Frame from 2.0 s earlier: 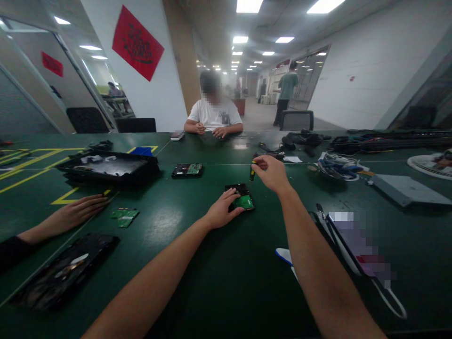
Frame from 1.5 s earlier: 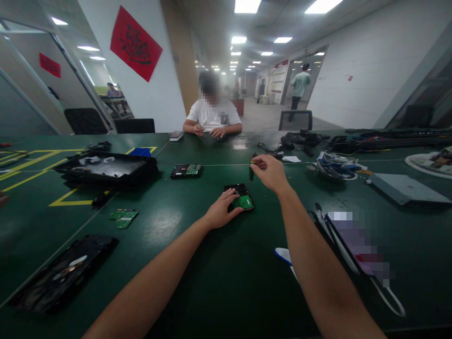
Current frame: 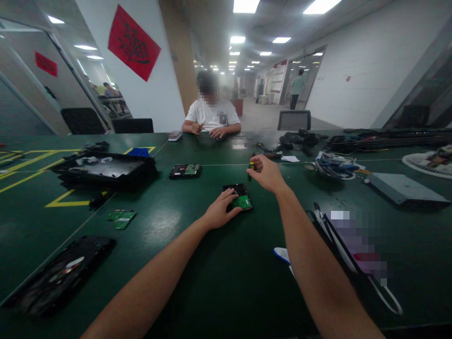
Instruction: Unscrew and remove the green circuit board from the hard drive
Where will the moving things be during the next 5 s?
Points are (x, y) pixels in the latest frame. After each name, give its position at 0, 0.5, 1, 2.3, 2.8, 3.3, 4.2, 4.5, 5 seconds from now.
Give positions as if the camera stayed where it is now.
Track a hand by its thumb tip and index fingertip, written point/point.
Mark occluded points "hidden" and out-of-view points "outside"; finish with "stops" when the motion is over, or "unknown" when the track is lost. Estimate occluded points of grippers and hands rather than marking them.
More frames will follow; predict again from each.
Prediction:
yellow and black screwdriver: (250, 173) (250, 171) (257, 163) (275, 200) (273, 202) (278, 206) (280, 205) (274, 200) (267, 191)
black hard drive with green circuit board: (237, 198) (237, 198) (237, 198) (236, 197) (237, 197) (235, 207) (243, 208) (241, 211) (243, 214)
left hand: (241, 209)/(240, 195) (241, 209)/(240, 195) (240, 208)/(239, 195) (233, 193)/(227, 183) (231, 182)/(227, 178) (222, 205)/(220, 193) (242, 223)/(230, 189) (236, 231)/(232, 195) (252, 236)/(232, 205)
right hand: (249, 170)/(250, 162) (250, 166)/(252, 157) (266, 144)/(263, 135) (268, 189)/(269, 191) (265, 195)/(264, 191) (266, 195)/(264, 193) (275, 186)/(274, 187) (274, 186)/(272, 186) (278, 175)/(278, 180)

